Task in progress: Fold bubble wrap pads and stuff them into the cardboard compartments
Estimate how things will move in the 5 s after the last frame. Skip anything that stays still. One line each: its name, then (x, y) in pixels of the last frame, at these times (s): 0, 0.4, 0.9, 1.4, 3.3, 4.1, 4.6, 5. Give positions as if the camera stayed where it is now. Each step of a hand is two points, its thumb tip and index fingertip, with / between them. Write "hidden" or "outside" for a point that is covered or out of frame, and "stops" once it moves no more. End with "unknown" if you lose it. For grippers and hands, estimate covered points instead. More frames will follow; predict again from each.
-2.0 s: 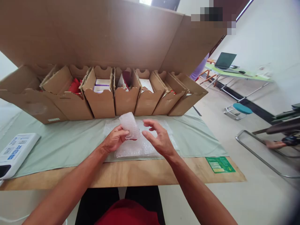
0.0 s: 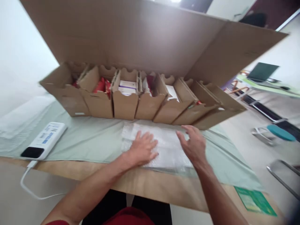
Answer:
small clear bubble wrap sheet: (162, 142) (150, 133) (150, 133) (150, 133) hidden hidden hidden hidden
long clear bubble wrap sheet: hidden hidden hidden (67, 75) (179, 204) (159, 156) (153, 143) (149, 140)
right hand: (176, 129)/(177, 124) (86, 70)/(82, 72) (65, 83)/(70, 83) (73, 74)/(73, 76) (194, 181)/(203, 176) (221, 161)/(214, 162) (197, 153)/(201, 141) (186, 146)/(189, 137)

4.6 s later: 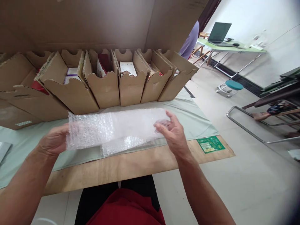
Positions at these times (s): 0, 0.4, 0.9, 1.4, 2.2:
stack of bubble wrap sheets: (127, 141) (127, 141) (127, 131) (120, 140) (110, 145)
right hand: (157, 123)/(162, 110) (156, 120)/(159, 110) (151, 120)/(158, 112) (156, 123)/(156, 121) (148, 124)/(153, 121)

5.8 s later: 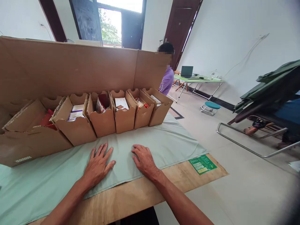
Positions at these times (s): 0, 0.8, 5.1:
cardboard file holder with white Meal box: (159, 108) (160, 108) (145, 129)
left hand: (112, 160)/(112, 149) (104, 160)/(105, 154) outside
right hand: (133, 156)/(130, 153) (161, 108)/(163, 106) unknown

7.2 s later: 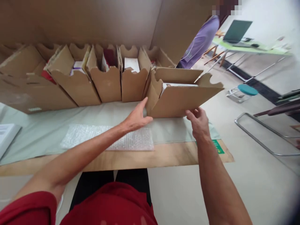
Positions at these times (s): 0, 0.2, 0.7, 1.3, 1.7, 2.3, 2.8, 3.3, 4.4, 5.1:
long clear bubble wrap sheet: (108, 137) (108, 137) (95, 135) (78, 131) (99, 133) (108, 135) (109, 129) (104, 132) (102, 130) (96, 123)
left hand: (150, 119)/(148, 97) (102, 118)/(105, 111) (71, 125)/(75, 126) (63, 126)/(67, 119) (113, 134)/(116, 135) (126, 136)/(128, 138) (112, 119)/(110, 125) (110, 112)/(114, 104) (98, 137)/(99, 127) (94, 125)/(93, 114)
right hand: (187, 111)/(194, 107) (176, 128)/(178, 122) (147, 130)/(148, 131) (146, 124)/(145, 126) (148, 127)/(146, 128) (150, 133)/(149, 134) (153, 145)/(151, 149) (160, 137)/(154, 138) (134, 117)/(130, 112) (124, 111)/(121, 103)

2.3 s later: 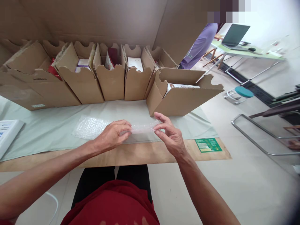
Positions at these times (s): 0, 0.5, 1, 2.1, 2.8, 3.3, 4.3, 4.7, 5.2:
long clear bubble wrap sheet: (120, 128) (123, 121) (114, 126) (109, 126) (103, 118) (104, 121) (106, 132) (106, 138) (103, 140)
left hand: (131, 132)/(133, 134) (118, 115)/(116, 121) (114, 109)/(119, 101) (102, 133)/(102, 123) (98, 121)/(97, 111) (81, 132)/(77, 120) (94, 165)/(100, 144) (77, 163)/(85, 149) (60, 161)/(70, 160)
right hand: (155, 129)/(153, 131) (157, 141)/(156, 144) (163, 134)/(158, 134) (137, 114)/(133, 110) (127, 108)/(125, 101) (142, 131)/(142, 122) (141, 148)/(141, 139) (143, 161)/(143, 145) (151, 158)/(151, 162)

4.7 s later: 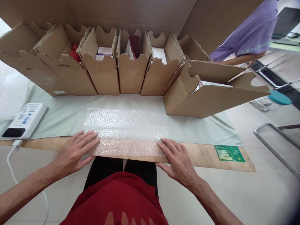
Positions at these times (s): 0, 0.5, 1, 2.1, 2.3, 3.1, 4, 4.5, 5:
long clear bubble wrap sheet: (126, 133) (126, 135) (126, 130) (134, 140) (134, 141) (131, 117) (135, 120) (134, 127) (134, 127)
left hand: (92, 151)/(100, 139) (80, 147)/(89, 148) (94, 122)/(92, 124) (137, 122)/(140, 122) (121, 143)/(131, 136) (121, 133)/(124, 126) (124, 126)/(125, 116) (124, 133)/(128, 127) (126, 123)/(126, 115)
right hand: (156, 159)/(158, 144) (167, 159)/(167, 163) (163, 127)/(165, 121) (137, 177)/(131, 169) (146, 178)/(136, 172) (137, 135)/(134, 125) (142, 132)/(143, 122) (140, 133)/(136, 128) (138, 127)/(137, 120)

